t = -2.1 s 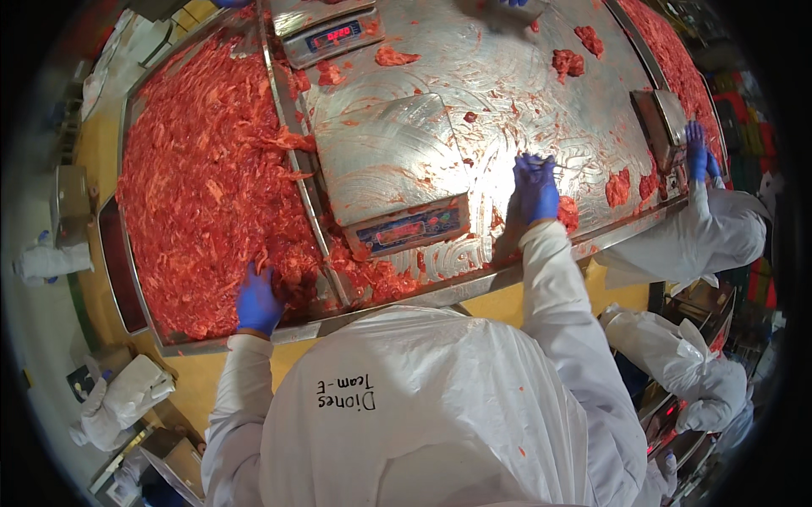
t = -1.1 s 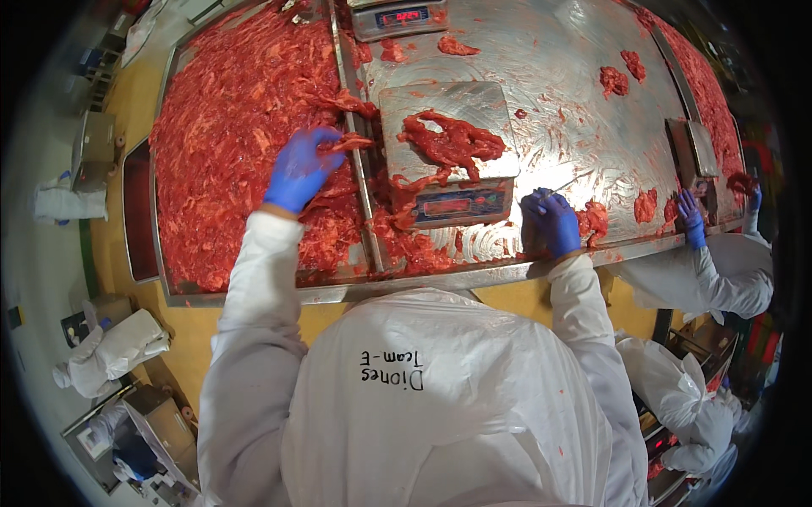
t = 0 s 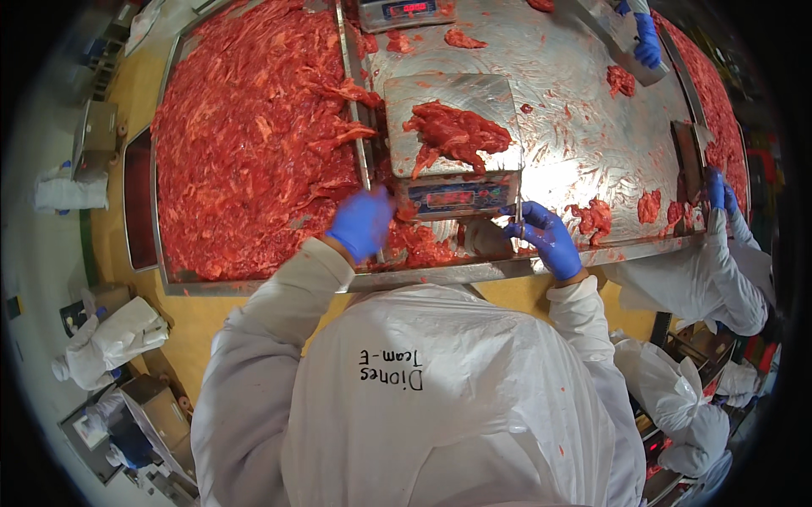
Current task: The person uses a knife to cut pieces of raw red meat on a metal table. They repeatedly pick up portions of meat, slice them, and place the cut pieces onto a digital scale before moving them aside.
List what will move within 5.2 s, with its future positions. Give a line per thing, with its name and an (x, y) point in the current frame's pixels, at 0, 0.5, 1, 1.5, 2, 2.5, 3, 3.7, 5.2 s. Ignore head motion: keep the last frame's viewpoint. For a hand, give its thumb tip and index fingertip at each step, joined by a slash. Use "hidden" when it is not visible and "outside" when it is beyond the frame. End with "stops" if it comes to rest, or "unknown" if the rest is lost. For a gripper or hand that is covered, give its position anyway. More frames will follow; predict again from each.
metal scissors: (519, 209) (524, 186) (489, 150) (468, 104) (543, 161) (543, 153) (462, 195) (415, 166) (496, 123)
raw red meat portion: (457, 134) (461, 134) (460, 134) (489, 86) (567, 62) stops
raw red meat portion: hidden hidden hidden hidden (320, 191) (480, 138) (470, 126) (462, 129) (438, 119)
left hand: (375, 215)/(380, 211) (425, 158)/(431, 145) (432, 153)/(439, 104) (370, 179)/(369, 138) (313, 185)/(307, 183) (444, 138)/(460, 110) (410, 174)/(408, 171) (386, 225)/(384, 221) (378, 131)/(385, 88)
right hand: (517, 227)/(507, 212) (518, 216)/(510, 204) (480, 180)/(475, 170) (462, 117)/(465, 87) (538, 181)/(548, 157) (542, 177)/(550, 156) (471, 214)/(458, 214) (416, 166)/(413, 175) (470, 143)/(477, 113)

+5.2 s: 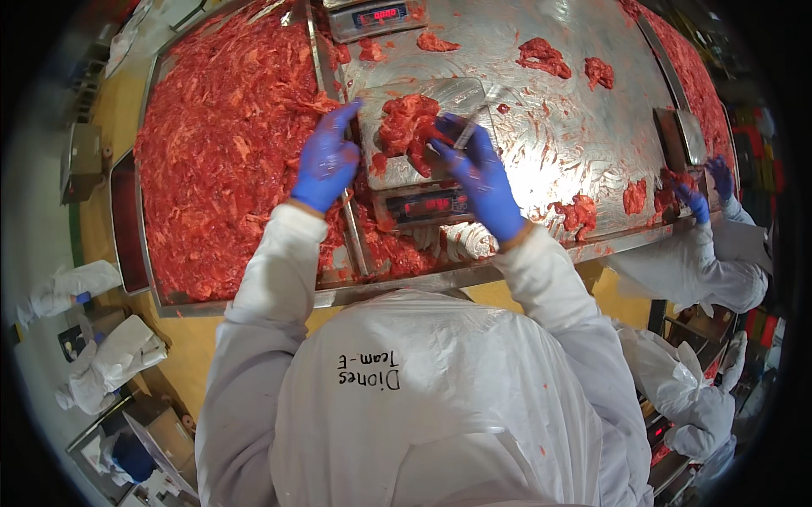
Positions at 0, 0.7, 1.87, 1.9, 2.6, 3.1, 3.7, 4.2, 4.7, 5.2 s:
metal scissors: (468, 129) (465, 203) (464, 203) (464, 204) (520, 167) (540, 145) (574, 150) (528, 165) (531, 162) (442, 195)
raw red meat portion: (411, 128) (416, 128) (416, 128) (416, 128) (416, 128) (428, 124) (588, 148) (617, 120) stops
raw red meat portion: hidden hidden hidden hidden hidden hidden hidden hidden (416, 122) (437, 135)
left hand: (352, 145)/(356, 101) (390, 207)/(394, 196) (320, 193)/(314, 174) (324, 188)/(318, 168) (294, 173)/(272, 149) (411, 160)/(385, 92) (388, 185)/(391, 145) (274, 218)/(277, 201) (425, 144)/(426, 122) (396, 156)/(399, 145)
right hand: (443, 152)/(449, 120) (480, 231)/(464, 224) (468, 242)/(458, 235) (475, 235)/(465, 230) (504, 204)/(501, 191) (531, 144)/(529, 137) (612, 150)/(591, 142) (531, 167)/(516, 159) (537, 164)/(519, 158) (445, 226)/(438, 211)

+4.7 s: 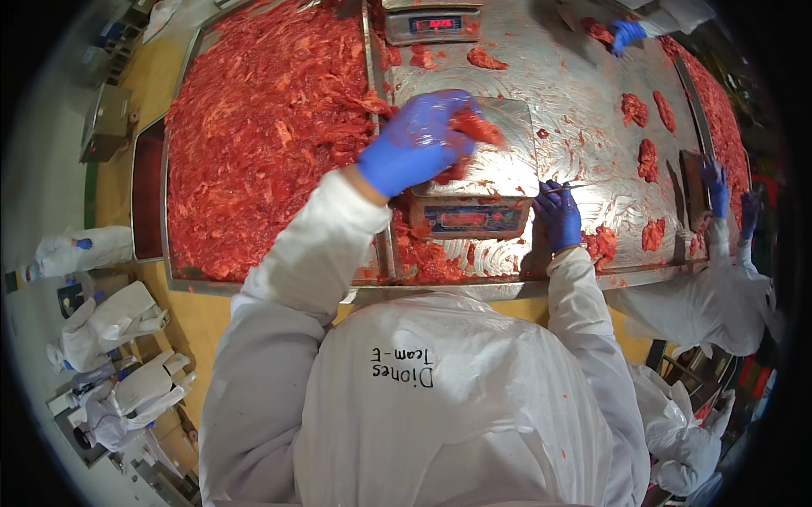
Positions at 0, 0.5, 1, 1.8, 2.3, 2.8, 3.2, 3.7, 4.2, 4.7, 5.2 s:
metal scissors: (561, 189) (479, 210) (466, 193) (447, 185) (435, 160) (559, 209) (513, 138) (539, 205) (541, 209) (557, 198) (509, 142)
raw red meat portion: (467, 137) (480, 151) (481, 153) (473, 157) (471, 153) (471, 153) (474, 139) (476, 143) (476, 143) (476, 143) (484, 147)
fatty meat strip: hidden hidden (441, 158) (417, 174) (409, 220) hidden hidden hidden hidden hidden hidden
left hand: (478, 161)/(480, 139) (439, 165)/(444, 156) (435, 167)/(436, 157) (398, 227)/(393, 216) (391, 242)/(389, 233) (283, 190)/(275, 172) (420, 153)/(417, 111) (383, 202)/(389, 197) (409, 254)/(407, 250) (399, 142)/(400, 127) (465, 174)/(485, 137)
right hand: (566, 192)/(549, 183) (478, 240)/(472, 224) (474, 210)/(454, 223) (453, 203)/(442, 212) (438, 170)/(431, 181) (542, 234)/(543, 226) (479, 166)/(482, 152) (514, 231)/(516, 214) (518, 234)/(518, 217) (530, 223)/(529, 205) (488, 169)/(488, 154)

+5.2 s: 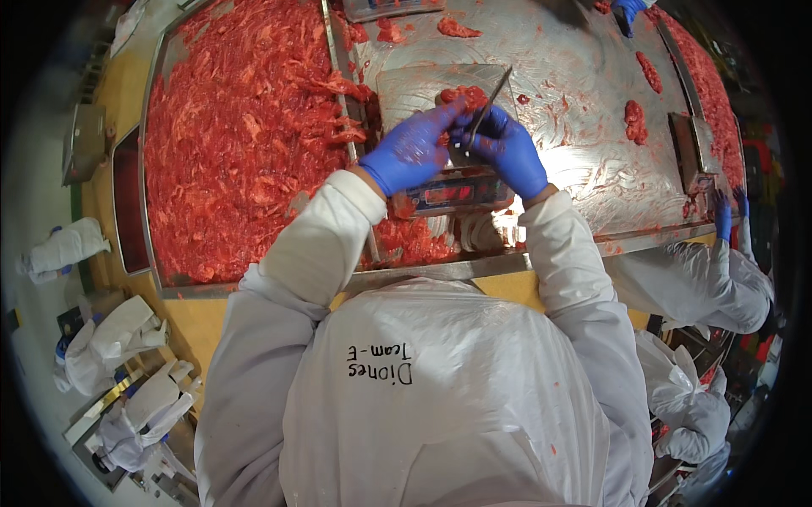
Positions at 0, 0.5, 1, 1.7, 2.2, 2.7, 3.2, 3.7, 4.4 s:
metal scissors: (486, 109) (526, 167) (565, 183) (457, 201) (434, 230) (382, 194) (540, 143) (547, 148) (549, 168)
small raw red meat portion: hidden hidden hidden hidden hidden hidden hidden (347, 171) (394, 119)
left hand: (441, 147)/(459, 106) (383, 231)/(382, 230) (324, 162)/(327, 144) (348, 186)/(349, 173) (336, 202)/(338, 190) (350, 197)/(351, 180) (225, 233)/(204, 230) (342, 177)/(348, 161) (354, 187)/(354, 169)
right hand: (465, 139)/(464, 123) (501, 194)/(501, 174) (541, 196)/(543, 187) (451, 212)/(446, 191) (443, 243)/(432, 237) (409, 211)/(394, 173) (537, 157)/(556, 132) (544, 166)/(560, 139) (543, 185)/(559, 159)

